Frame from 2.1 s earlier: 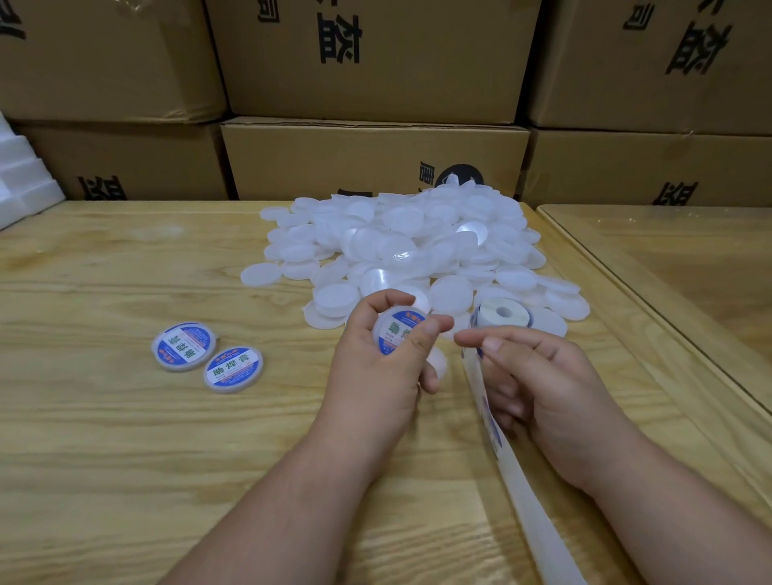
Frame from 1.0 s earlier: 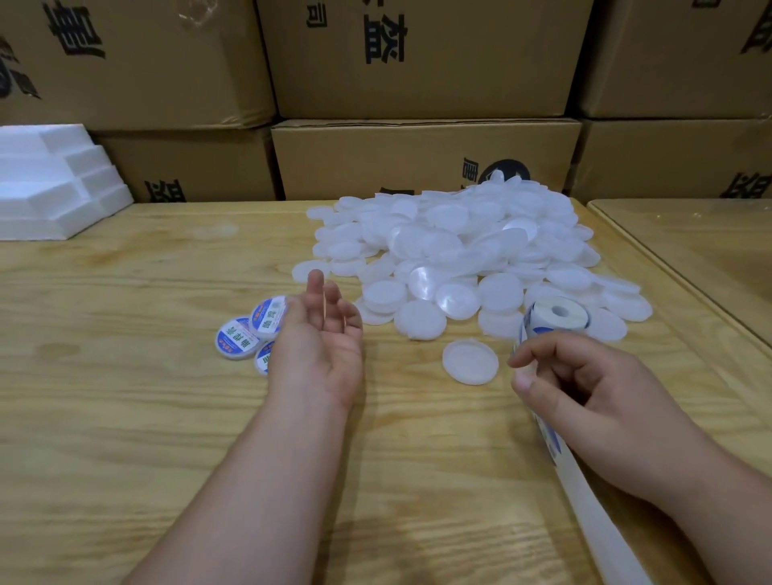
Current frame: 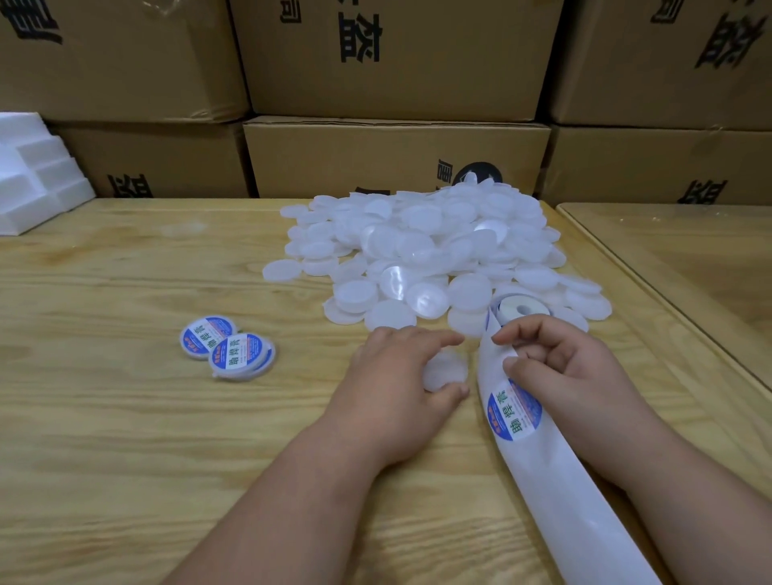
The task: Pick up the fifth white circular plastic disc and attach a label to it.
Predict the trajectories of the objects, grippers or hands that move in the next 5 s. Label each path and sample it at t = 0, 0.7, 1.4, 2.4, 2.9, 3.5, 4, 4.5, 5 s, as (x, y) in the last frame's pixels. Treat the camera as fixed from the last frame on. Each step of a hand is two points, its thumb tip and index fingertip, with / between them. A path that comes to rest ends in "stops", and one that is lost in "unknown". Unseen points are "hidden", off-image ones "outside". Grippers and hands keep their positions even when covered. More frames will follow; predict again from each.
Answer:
white plastic disc: (444, 370) (450, 363) (452, 371) (456, 375) (451, 374) (435, 358) (411, 341) (429, 357) (439, 342)
round blue and white label: (514, 410) (506, 396) (503, 402) (496, 379) (479, 384) (479, 385) (466, 339) (485, 327) (477, 333)
left hand: (468, 381)/(463, 328) (504, 394)/(490, 356) (505, 394)/(498, 370) (498, 392)/(491, 386) (475, 387)/(499, 374) (458, 378)/(489, 365) (444, 340)/(466, 333) (438, 312)/(482, 325) (421, 301)/(456, 302)
right hand: (502, 361)/(492, 347) (504, 351)/(497, 327) (498, 361)/(487, 328) (507, 386)/(478, 333) (506, 326)/(485, 354) (522, 348)/(527, 385) (487, 355)/(496, 329) (494, 344)/(507, 342) (496, 332)/(495, 355)

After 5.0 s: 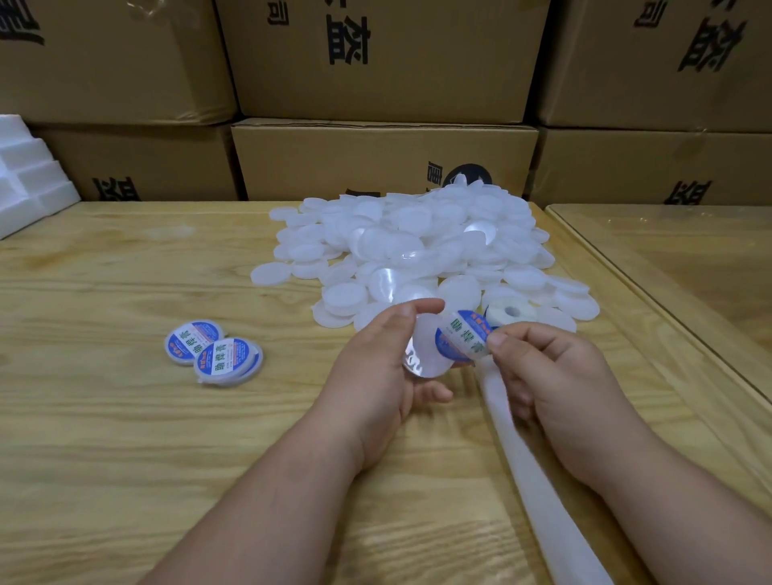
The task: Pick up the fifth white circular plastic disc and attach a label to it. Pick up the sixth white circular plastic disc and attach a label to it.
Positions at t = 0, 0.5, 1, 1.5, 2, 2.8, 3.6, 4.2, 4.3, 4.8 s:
white plastic disc: (427, 345) (436, 355) (439, 356) (427, 341) (400, 331) (237, 309) (225, 346) stops
white plastic disc: (415, 296) (415, 296) (415, 296) (415, 296) (415, 296) (415, 296) (399, 340) (398, 340) (404, 339) (403, 350)
round blue and white label: (464, 335) (441, 356) (444, 357) (431, 339) (401, 331) (237, 308) (225, 345) stops
left hand: (408, 304)/(444, 304) (430, 349)/(460, 323) (439, 346)/(471, 326) (447, 334)/(454, 314) (367, 276)/(423, 294) (273, 284)/(294, 280) (413, 351)/(413, 309) (409, 343)/(422, 302) (410, 337)/(429, 302) (443, 329)/(457, 310)
right hand: (483, 334)/(482, 357) (466, 352)/(460, 377) (467, 350)/(462, 373) (472, 351)/(452, 346) (486, 342)/(475, 342) (489, 345)/(477, 348) (513, 332)/(497, 327) (493, 331)/(498, 351) (492, 329)/(498, 351) (483, 352)/(484, 363)

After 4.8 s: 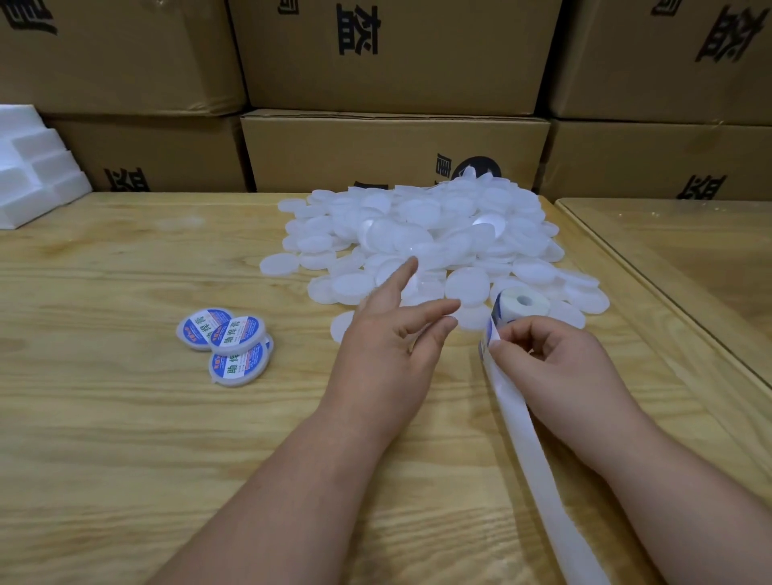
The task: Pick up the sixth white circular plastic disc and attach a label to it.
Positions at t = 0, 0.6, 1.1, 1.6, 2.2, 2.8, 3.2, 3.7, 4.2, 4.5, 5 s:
white plastic disc: (413, 339) hidden hidden hidden hidden hidden (405, 339) (405, 338) (407, 336) (407, 327) (434, 316)
round blue and white label: (486, 343) (484, 365) (490, 361) (489, 358) (481, 361) (448, 325) (469, 339) (465, 320) (490, 313) stops
left hand: (453, 319)/(467, 301) (439, 336)/(477, 336) (502, 376)/(497, 346) (498, 371)/(491, 351) (479, 353)/(485, 348) (414, 322)/(437, 309) (435, 326)/(458, 323) (439, 316)/(463, 313) (418, 352)/(445, 290) (430, 311)/(428, 270) (429, 331)/(454, 287)
right hand: (492, 343)/(493, 354) (506, 372)/(515, 388) (488, 331)/(492, 367) (492, 358)/(491, 380) (485, 372)/(477, 378) (520, 365)/(536, 378) (492, 350)/(490, 339) (486, 329)/(485, 325) (516, 319)/(514, 322) (514, 319)/(515, 320) (509, 319)/(507, 325)

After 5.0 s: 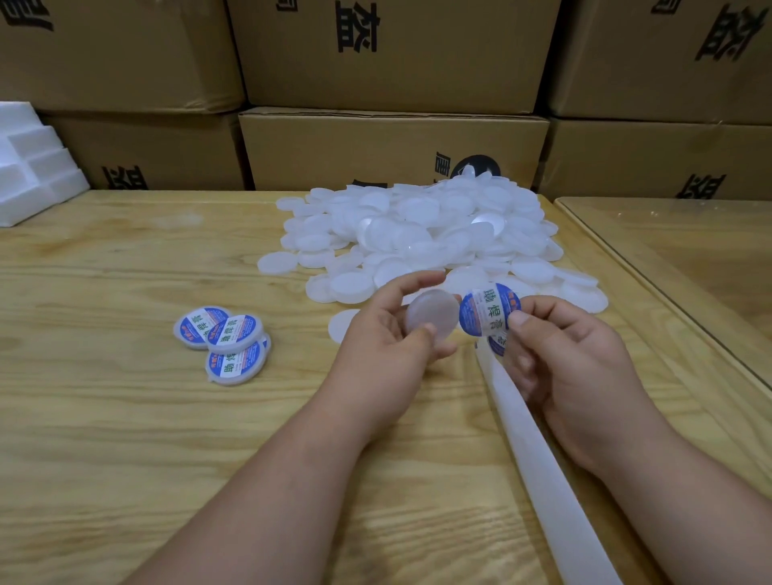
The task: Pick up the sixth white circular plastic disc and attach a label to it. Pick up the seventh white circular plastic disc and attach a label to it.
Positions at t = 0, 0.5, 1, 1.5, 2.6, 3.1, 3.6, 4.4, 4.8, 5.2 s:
white plastic disc: (432, 315) (439, 329) (441, 333) (441, 333) (410, 322) (382, 295) (275, 312) (263, 317) stops
white plastic disc: (344, 326) (344, 326) (344, 326) (344, 326) (344, 326) hidden hidden hidden hidden (405, 346)
round blue and white label: (490, 310) (447, 330) (446, 332) (446, 333) (412, 322) (382, 293) (275, 311) (263, 315) stops
left hand: (427, 330)/(452, 286) (420, 335)/(455, 295) (434, 309)/(464, 298) (440, 307)/(460, 298) (422, 282)/(443, 295) (426, 299)/(410, 283) (298, 284)/(326, 285) (413, 336)/(400, 275) (411, 345)/(398, 285) (425, 351)/(411, 295)
right hand: (507, 318)/(505, 323) (478, 336)/(468, 340) (486, 333)/(460, 341) (488, 335)/(456, 339) (496, 339)/(461, 323) (495, 338)/(463, 327) (504, 331)/(490, 326) (512, 312)/(515, 354) (506, 324)/(485, 322) (471, 339)/(492, 338)

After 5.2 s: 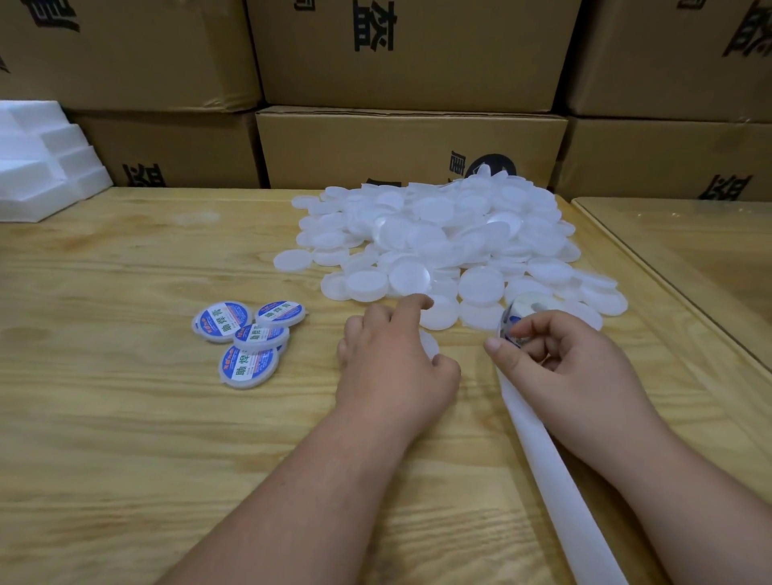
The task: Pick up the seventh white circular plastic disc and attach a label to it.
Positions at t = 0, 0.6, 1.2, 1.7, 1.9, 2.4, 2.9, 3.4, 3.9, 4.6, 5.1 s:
white plastic disc: (423, 345) (434, 344) (445, 343) (457, 357) (456, 351) (459, 357) (457, 357) (416, 321) (418, 326) (420, 333) (449, 326)
label roll with trailing backing strip: (533, 315) (527, 310) (521, 309) (526, 304) stops
round blue and white label: hidden hidden hidden hidden (495, 354) (497, 362) (492, 356) (459, 330) (484, 338) (504, 307) (472, 339)
left hand: (440, 351)/(427, 294) (432, 336)/(493, 308) (470, 348)/(487, 314) (481, 362)/(511, 344) (490, 347)/(501, 321) (517, 375)/(508, 329) (497, 358)/(504, 323) (441, 322)/(462, 302) (461, 329)/(488, 326) (416, 323)/(425, 293) (432, 342)/(471, 293)
right hand: (488, 339)/(509, 338) (485, 349)/(488, 337) (494, 359)/(478, 339) (510, 325)/(494, 338) (503, 324)/(516, 382) (515, 365)/(499, 381) (492, 369)/(485, 367) (531, 376)/(501, 351) (493, 342)/(503, 324) (521, 325)/(529, 332) (492, 344)/(498, 359)

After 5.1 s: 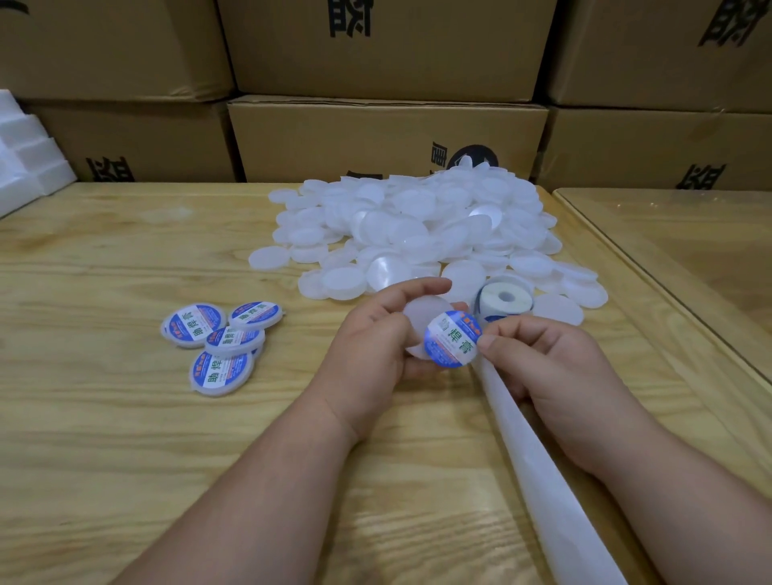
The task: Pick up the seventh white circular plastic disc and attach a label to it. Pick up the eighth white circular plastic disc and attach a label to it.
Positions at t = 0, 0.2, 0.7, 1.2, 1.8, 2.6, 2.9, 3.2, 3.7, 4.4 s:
white plastic disc: (428, 326) (438, 333) (441, 338) (408, 313) (321, 273) (257, 281) stops
white plastic disc: (401, 309) (401, 309) (401, 309) (401, 309) (401, 309) (410, 311) (419, 337) (421, 338) (426, 333) (427, 334)
round blue and white label: (452, 339) (446, 336) (443, 338) (411, 312) (321, 272) (257, 280) stops
left hand: (411, 343)/(451, 290) (421, 346)/(462, 299) (426, 328)/(466, 302) (441, 304)/(435, 285) (334, 264)/(337, 259) (417, 323)/(422, 277) (434, 339)/(426, 294) (438, 343)/(430, 292) (475, 343)/(458, 330) (451, 339)/(459, 328)
right hand: (473, 342)/(479, 358) (468, 336)/(469, 352) (470, 336)/(458, 346) (484, 331)/(481, 318) (490, 331)/(481, 321) (476, 340)/(456, 319) (473, 335)/(483, 356) (473, 344)/(485, 338) (472, 348)/(467, 352) (492, 363)/(468, 338)

